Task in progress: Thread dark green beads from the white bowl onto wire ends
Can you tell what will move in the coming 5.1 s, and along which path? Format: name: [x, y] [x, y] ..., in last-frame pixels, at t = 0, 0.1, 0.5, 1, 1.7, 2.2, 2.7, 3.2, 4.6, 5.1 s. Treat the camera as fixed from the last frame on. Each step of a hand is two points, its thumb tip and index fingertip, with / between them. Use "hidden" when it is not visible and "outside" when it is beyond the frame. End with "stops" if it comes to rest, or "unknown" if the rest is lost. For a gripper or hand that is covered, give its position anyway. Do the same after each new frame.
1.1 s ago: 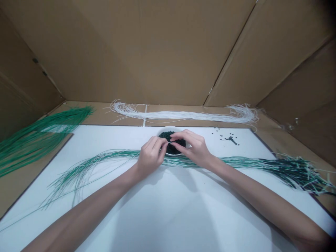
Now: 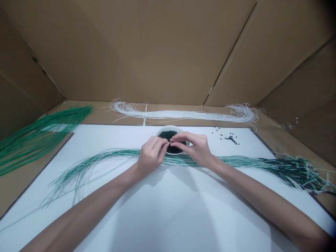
right hand: [175, 144]/[173, 141] [174, 145]/[173, 141] [177, 140]/[177, 136] [177, 142]/[175, 138] [178, 140]/[176, 139] [178, 142]/[175, 140] [177, 143]/[175, 138] [177, 141]/[175, 137] [174, 144]/[171, 143] [178, 145]/[173, 142]

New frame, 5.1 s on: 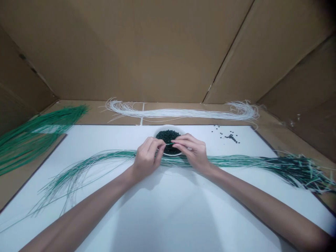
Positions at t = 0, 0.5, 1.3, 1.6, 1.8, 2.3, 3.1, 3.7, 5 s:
thin green wire: [88, 184] [88, 184] [89, 184] [88, 184] [87, 184] [87, 184] [86, 184] [86, 185] [81, 188]

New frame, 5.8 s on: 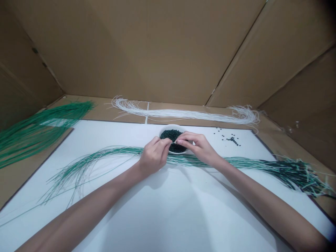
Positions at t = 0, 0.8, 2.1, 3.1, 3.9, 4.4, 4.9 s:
dark green bead: [176, 142] [176, 142] [175, 141] [138, 161] [133, 160] stops

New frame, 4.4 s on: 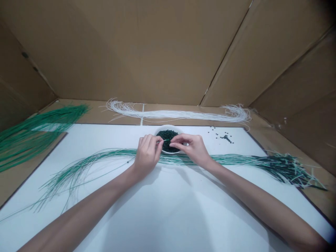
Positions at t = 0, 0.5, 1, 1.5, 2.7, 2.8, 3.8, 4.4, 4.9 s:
left hand: [162, 143]/[162, 143] [163, 145]/[164, 145] [163, 146]/[164, 145] [164, 146]/[164, 146] [164, 146]/[164, 146] [164, 146]/[164, 146] [165, 147]/[166, 147] stops

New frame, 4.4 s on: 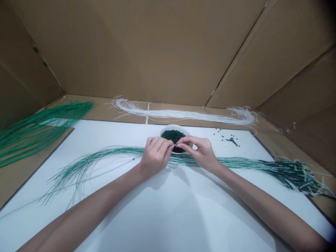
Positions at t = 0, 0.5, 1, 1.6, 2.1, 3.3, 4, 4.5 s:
thin green wire: [92, 178] [91, 178] [92, 178] [92, 178] [93, 178] [92, 178] [92, 179] [68, 196]
left hand: [171, 148]/[173, 146] [172, 149]/[174, 148] [172, 148]/[174, 147] [171, 148]/[173, 147] [171, 148]/[173, 148] [171, 149]/[173, 148] [171, 149]/[173, 147] [173, 147]/[179, 138]

